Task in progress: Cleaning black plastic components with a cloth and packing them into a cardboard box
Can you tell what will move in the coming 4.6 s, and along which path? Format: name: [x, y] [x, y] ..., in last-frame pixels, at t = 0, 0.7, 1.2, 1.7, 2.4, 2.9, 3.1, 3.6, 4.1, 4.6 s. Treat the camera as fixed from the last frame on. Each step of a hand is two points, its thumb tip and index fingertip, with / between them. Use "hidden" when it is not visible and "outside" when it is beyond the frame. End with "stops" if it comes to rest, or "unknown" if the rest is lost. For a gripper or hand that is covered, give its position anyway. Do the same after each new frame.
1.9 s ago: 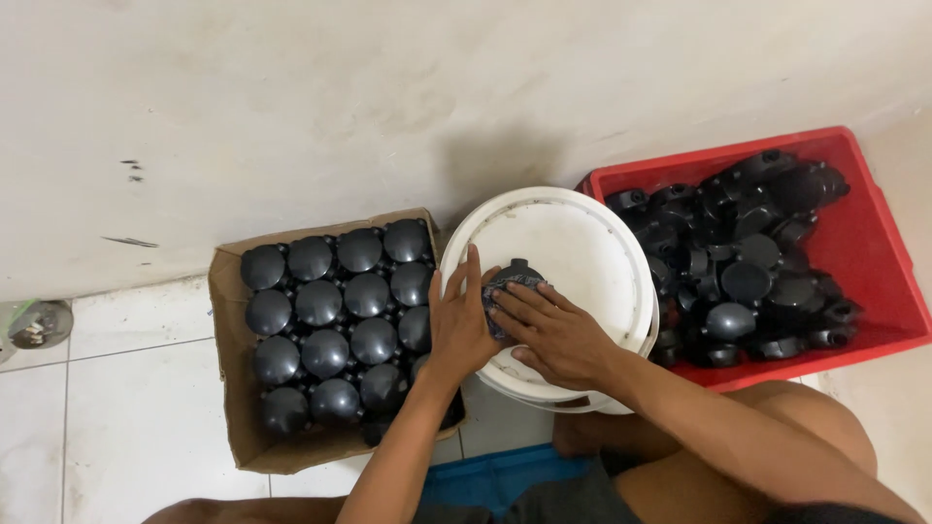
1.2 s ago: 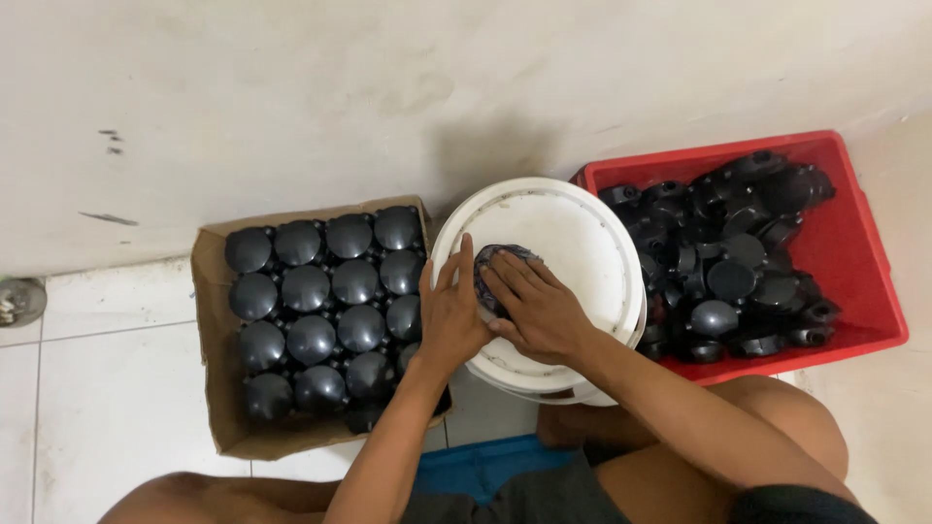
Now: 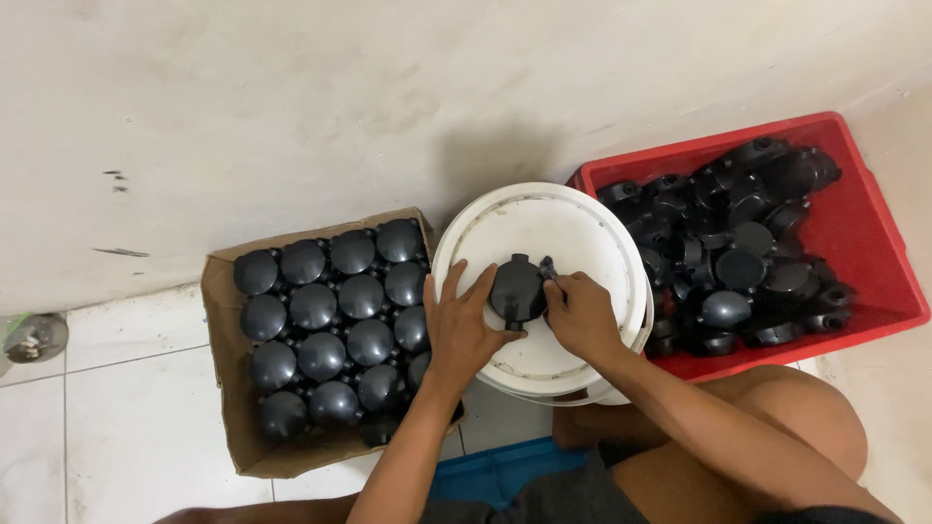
dark blue patterned cloth: [548, 272] [558, 287] [545, 279] [499, 269] [536, 256] [522, 269] [537, 252] [583, 243] [575, 243] [551, 273]
round black plastic component: [517, 291] [515, 291] [504, 279] [491, 297] [508, 285] [508, 299] [513, 289] [500, 283] [507, 284] [504, 293]
left hand: [524, 329]/[493, 265] [541, 329]/[499, 255] [509, 301]/[488, 271] [497, 313]/[486, 283] [516, 300]/[497, 266] [526, 304]/[506, 268] [522, 300]/[508, 265] [517, 294]/[492, 265] [523, 295]/[497, 265] [523, 309]/[509, 270]
right hand: [550, 282]/[551, 304] [558, 301]/[546, 245] [544, 287]/[523, 271] [491, 315]/[483, 265] [546, 263]/[522, 252] [535, 268]/[525, 252] [551, 256]/[537, 250] [608, 218]/[600, 241] [578, 262]/[590, 214] [537, 300]/[539, 295]

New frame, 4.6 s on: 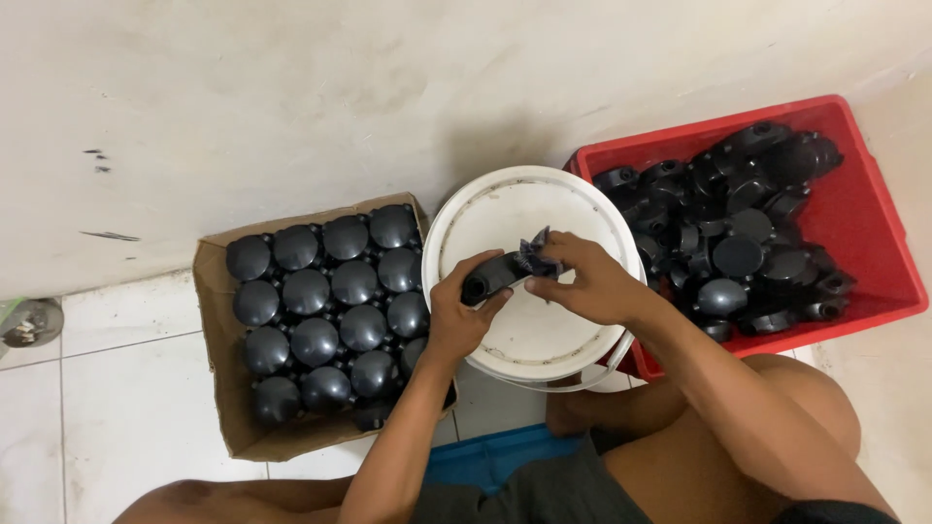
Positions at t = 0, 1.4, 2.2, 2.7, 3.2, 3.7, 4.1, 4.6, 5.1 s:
dark blue patterned cloth: [540, 256] [522, 244] [513, 241] [482, 279] [472, 282] [556, 232] [562, 245] stops
round black plastic component: [494, 277] [490, 273] [499, 276] [482, 250] [491, 252] [497, 264] [478, 282] [306, 383] [302, 428]
left hand: [513, 292]/[499, 253] [505, 279]/[490, 246] [523, 283]/[513, 235] [439, 246]/[464, 218] [444, 248]/[467, 220] [480, 257]/[481, 226] [479, 280]/[481, 246] [291, 396]/[304, 346] [281, 443]/[289, 426]
right hand: [526, 283]/[528, 279] [524, 266]/[519, 277] [522, 267]/[511, 261] [489, 307]/[483, 286] [482, 314]/[480, 299] [556, 253]/[564, 240] [522, 295]/[514, 254] [348, 382]/[346, 345] [311, 436]/[304, 411]

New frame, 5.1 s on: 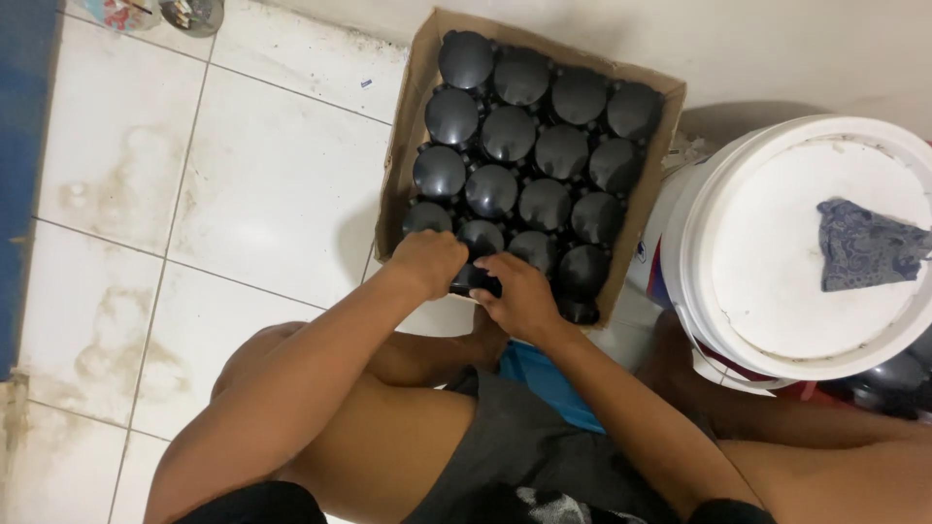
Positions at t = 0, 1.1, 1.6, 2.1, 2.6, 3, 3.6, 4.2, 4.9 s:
round black plastic component: hidden hidden hidden hidden hidden hidden hidden [859, 320] outside
left hand: [438, 277]/[448, 266] [433, 280]/[435, 282] [429, 272]/[429, 277] [529, 242]/[520, 245] [875, 290]/[860, 289] outside outside [875, 329]/[862, 290] outside
right hand: [475, 288]/[476, 261] [476, 289]/[471, 286] [495, 270]/[486, 264] [572, 241]/[566, 233] [893, 281]/[893, 279] outside [927, 332]/[919, 328] [864, 326]/[838, 330] outside

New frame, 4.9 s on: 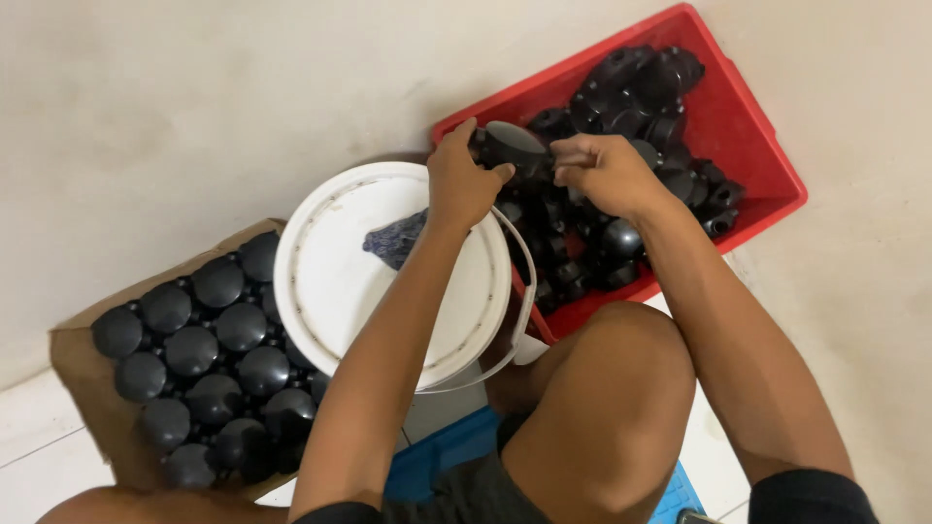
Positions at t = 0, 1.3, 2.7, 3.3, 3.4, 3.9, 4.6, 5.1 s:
dark blue patterned cloth: [396, 240] [395, 207] [371, 250] [358, 264] [359, 263] [354, 263] [370, 271] [337, 231]
round black plastic component: [513, 151] [365, 277] [351, 293] [352, 290] [351, 289] [358, 285] [355, 284] [337, 287]
left hand: [508, 166]/[468, 122] [372, 316]/[334, 253] [379, 324]/[298, 247] [376, 322]/[308, 245] [375, 320]/[310, 246] [386, 325]/[336, 250] [375, 305]/[329, 247] [369, 299]/[325, 243]
right hand: [553, 171]/[544, 148] [412, 210]/[409, 202] [380, 291]/[367, 264] [367, 300]/[352, 256] [366, 299]/[351, 256] [363, 296]/[344, 249] [335, 251]/[337, 235] [335, 300]/[348, 254]

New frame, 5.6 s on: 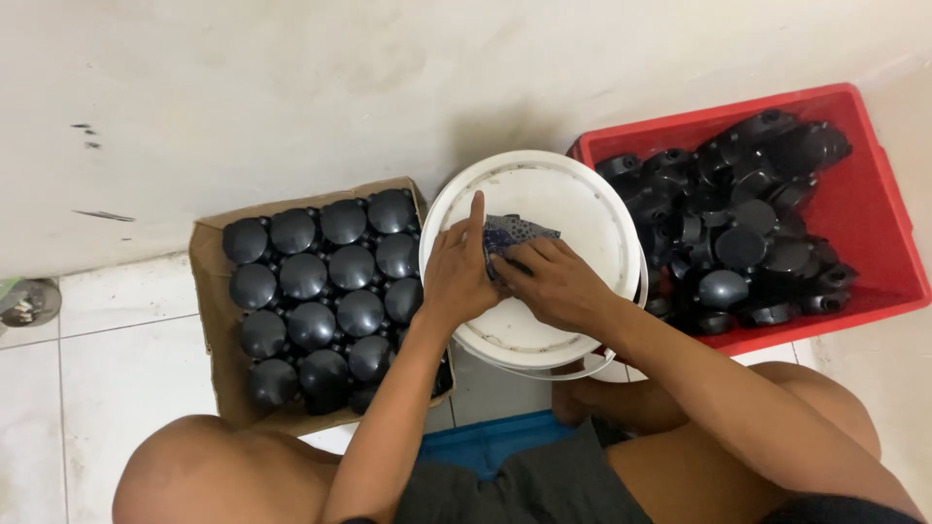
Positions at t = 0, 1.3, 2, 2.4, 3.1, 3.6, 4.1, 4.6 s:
dark blue patterned cloth: [514, 237] [508, 221] [546, 225] [561, 237] [521, 242] [520, 230] [562, 223] [542, 254]
round black plastic component: [504, 262] [502, 253] [513, 249] [512, 243] [509, 251] [508, 249] [504, 238] [500, 242]
left hand: [508, 284]/[475, 196] [512, 278]/[468, 194] [517, 286]/[486, 202] [514, 286]/[481, 199] [521, 289]/[498, 213] [509, 282]/[507, 225] stops
right hand: [507, 281]/[496, 263] [510, 265]/[491, 246] [553, 238]/[551, 250] [557, 242]/[570, 220] [538, 249]/[529, 239] [520, 225]/[519, 212] [572, 211]/[573, 187] [536, 251]/[538, 220]

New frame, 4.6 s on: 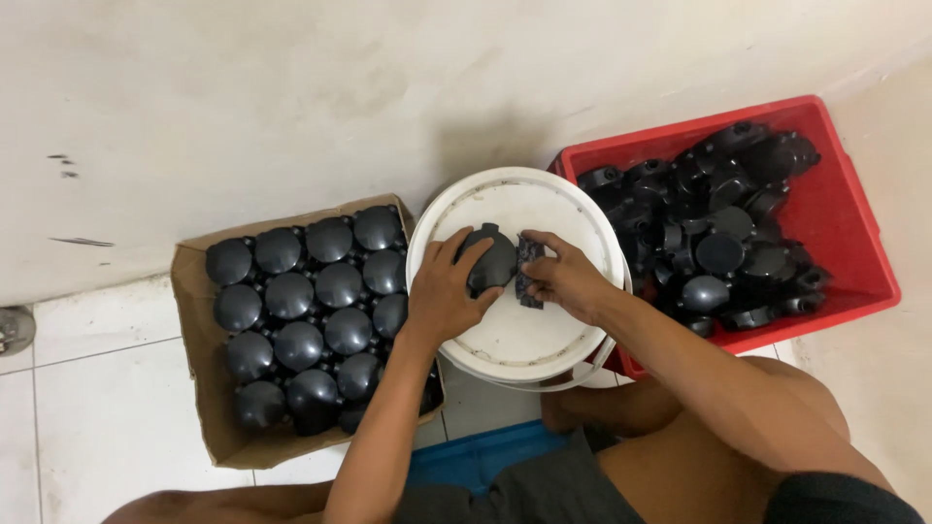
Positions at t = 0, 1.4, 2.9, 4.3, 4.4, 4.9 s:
dark blue patterned cloth: [530, 269] [491, 227] [477, 246] [502, 247] [513, 234] hidden
round black plastic component: [488, 259] [480, 269] [474, 271] [484, 272] [491, 267] [495, 271]
left hand: [499, 289]/[490, 241] [491, 284]/[460, 207] [492, 297]/[477, 271] [514, 304]/[453, 217] [510, 310]/[458, 219] [507, 316]/[461, 222]
right hand: [524, 267]/[525, 235] [479, 298]/[468, 264] [481, 299]/[469, 295] [509, 292]/[512, 292] [519, 269]/[519, 270] [504, 249]/[517, 247]

